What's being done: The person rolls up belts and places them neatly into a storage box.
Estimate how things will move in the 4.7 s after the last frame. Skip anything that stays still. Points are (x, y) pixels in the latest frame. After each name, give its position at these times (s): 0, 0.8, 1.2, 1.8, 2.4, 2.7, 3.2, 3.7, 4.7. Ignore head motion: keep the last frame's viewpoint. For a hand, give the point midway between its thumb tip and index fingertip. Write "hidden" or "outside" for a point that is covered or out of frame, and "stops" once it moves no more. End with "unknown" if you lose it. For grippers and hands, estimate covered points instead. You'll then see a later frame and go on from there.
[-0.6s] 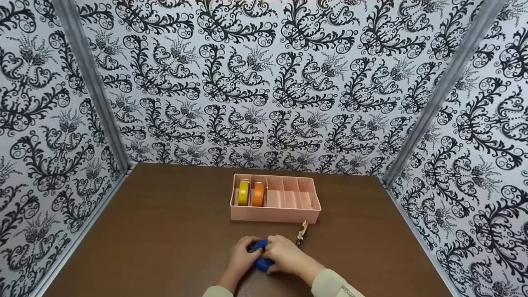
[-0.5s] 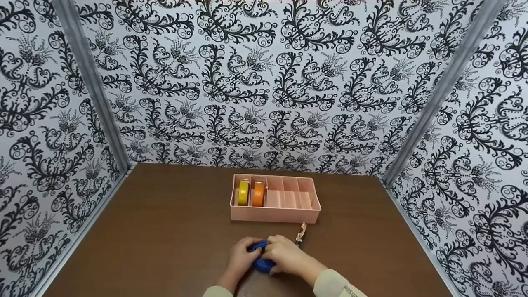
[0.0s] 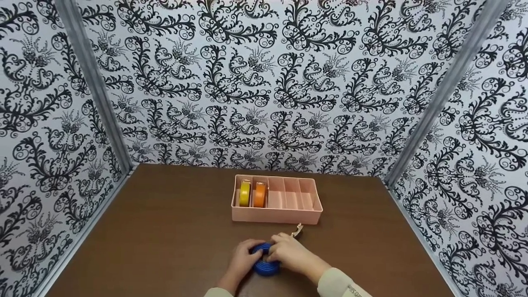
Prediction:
blue belt with gold buckle: (265, 258) (262, 253) (264, 256) (265, 258) (261, 255) (262, 255) (261, 256) (266, 258) (264, 241)
right hand: (271, 264) (271, 268) (269, 270) (273, 268) (269, 269) (268, 269) (268, 269) (271, 271) (277, 235)

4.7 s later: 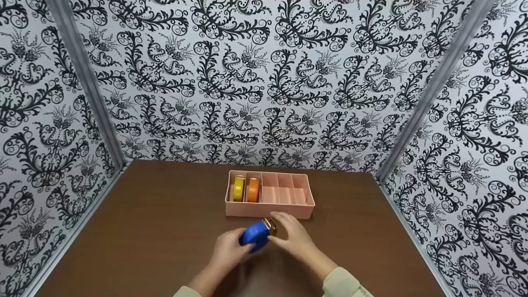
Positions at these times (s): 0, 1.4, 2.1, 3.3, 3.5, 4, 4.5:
blue belt with gold buckle: (257, 235) (261, 218) (267, 192) (270, 194) (270, 194) (270, 193) hidden
left hand: (253, 242) (261, 223) (267, 199) (271, 202) stops
right hand: (270, 229) (293, 212) (299, 218) stops

